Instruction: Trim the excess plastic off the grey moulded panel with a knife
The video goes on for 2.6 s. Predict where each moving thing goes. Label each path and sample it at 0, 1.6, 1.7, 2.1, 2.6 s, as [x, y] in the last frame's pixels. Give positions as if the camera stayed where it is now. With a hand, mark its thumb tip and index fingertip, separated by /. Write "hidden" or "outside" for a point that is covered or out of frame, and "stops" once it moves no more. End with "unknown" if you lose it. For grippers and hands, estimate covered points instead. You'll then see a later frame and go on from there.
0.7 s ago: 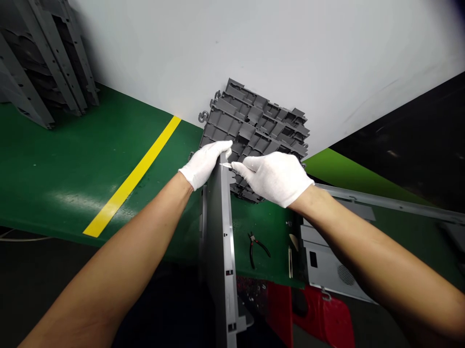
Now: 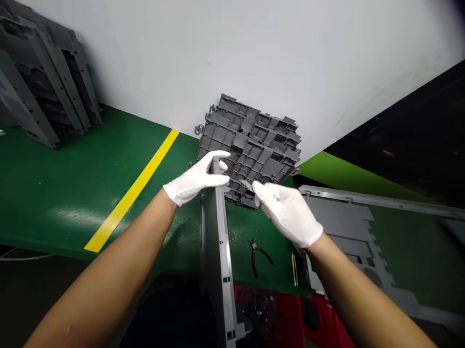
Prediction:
grey moulded plastic panel: [220, 256] [228, 247] [212, 251] [206, 255] [211, 261]
small trimming knife: [252, 188] [256, 228] [235, 227] [225, 228] [247, 261]
right hand: [256, 185]/[261, 208] [253, 236]/[263, 263] [226, 234]/[244, 263] [221, 233]/[221, 271] [256, 266]/[250, 287]

